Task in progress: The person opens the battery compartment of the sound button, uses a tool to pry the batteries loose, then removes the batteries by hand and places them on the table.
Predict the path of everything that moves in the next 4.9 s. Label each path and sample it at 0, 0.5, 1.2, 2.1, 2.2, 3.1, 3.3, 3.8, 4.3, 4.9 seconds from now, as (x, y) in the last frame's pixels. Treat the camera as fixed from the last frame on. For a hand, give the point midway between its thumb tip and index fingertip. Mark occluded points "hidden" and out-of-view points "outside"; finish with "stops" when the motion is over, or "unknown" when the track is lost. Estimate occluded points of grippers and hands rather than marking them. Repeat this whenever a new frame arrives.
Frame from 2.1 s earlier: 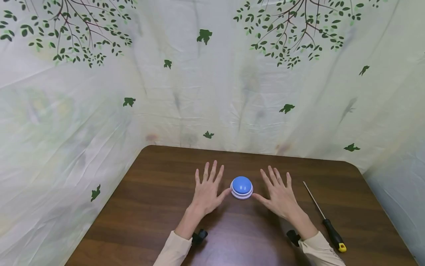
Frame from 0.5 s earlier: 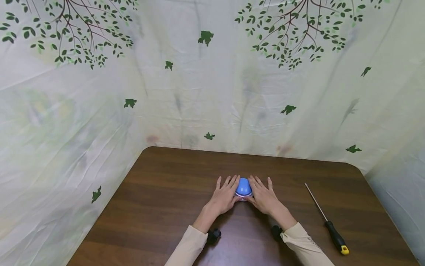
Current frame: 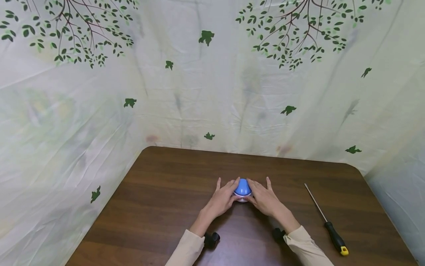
left hand: (234, 187) (236, 180) (235, 179) (233, 182) (233, 183) (228, 178) (229, 179) (231, 182) (231, 182) (239, 187)
right hand: (240, 187) (240, 180) (241, 181) (242, 181) (243, 182) (245, 178) (248, 176) (249, 179) (246, 186) (244, 188)

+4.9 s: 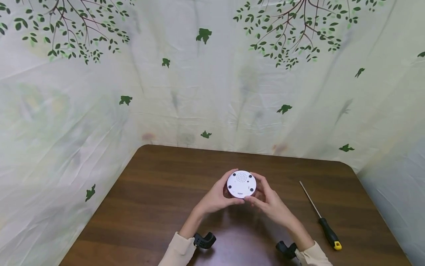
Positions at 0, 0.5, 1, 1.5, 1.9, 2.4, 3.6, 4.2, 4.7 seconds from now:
right hand: (241, 186) (239, 191) (241, 193) (236, 193) (236, 193) (236, 193) (236, 197) (237, 198) (241, 190)

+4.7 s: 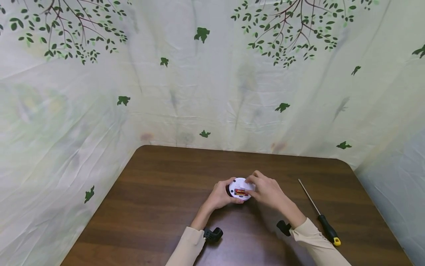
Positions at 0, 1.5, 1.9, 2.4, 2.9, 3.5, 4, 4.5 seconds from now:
white battery cover: (246, 186) (289, 177) stops
black and yellow screwdriver: (320, 215) (320, 215) (320, 215) (321, 215) (327, 191) (296, 188) (288, 187) (277, 180)
right hand: (241, 188) (284, 183) (307, 202) (316, 221) (318, 193) (290, 188) (280, 187) (270, 181)

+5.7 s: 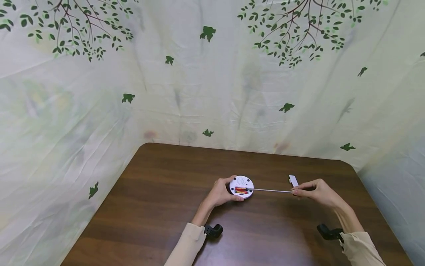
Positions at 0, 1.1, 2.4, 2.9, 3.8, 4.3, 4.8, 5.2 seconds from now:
black and yellow screwdriver: (292, 192) (291, 189) (289, 183) (292, 193) (295, 198) (298, 203) (314, 192) (323, 197)
right hand: (288, 192) (284, 188) (282, 185) (286, 193) (291, 197) (291, 205) (308, 193) (318, 199)

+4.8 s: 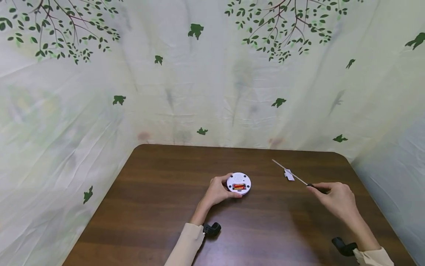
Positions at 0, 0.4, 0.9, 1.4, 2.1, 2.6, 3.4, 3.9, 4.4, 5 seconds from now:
black and yellow screwdriver: (308, 185) (317, 189) (314, 201) (312, 206) stops
right hand: (302, 187) (312, 192) (307, 206) (308, 212) (262, 180) (239, 182) (239, 185) stops

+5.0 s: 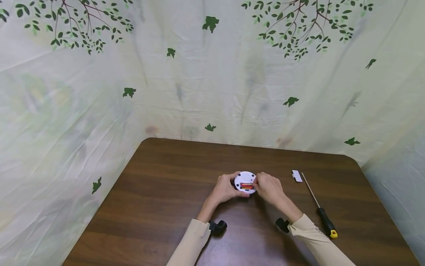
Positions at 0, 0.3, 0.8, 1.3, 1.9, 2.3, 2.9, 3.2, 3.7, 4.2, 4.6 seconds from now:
red battery: (247, 185) (247, 185) (247, 185) (248, 185) (248, 185) (248, 185) (252, 185) (256, 184) (308, 167) (326, 174) (326, 173)
right hand: (248, 185) (248, 185) (247, 183) (248, 184) (246, 184) (247, 185) (249, 185) (253, 185) (304, 169) (325, 178) (322, 178)

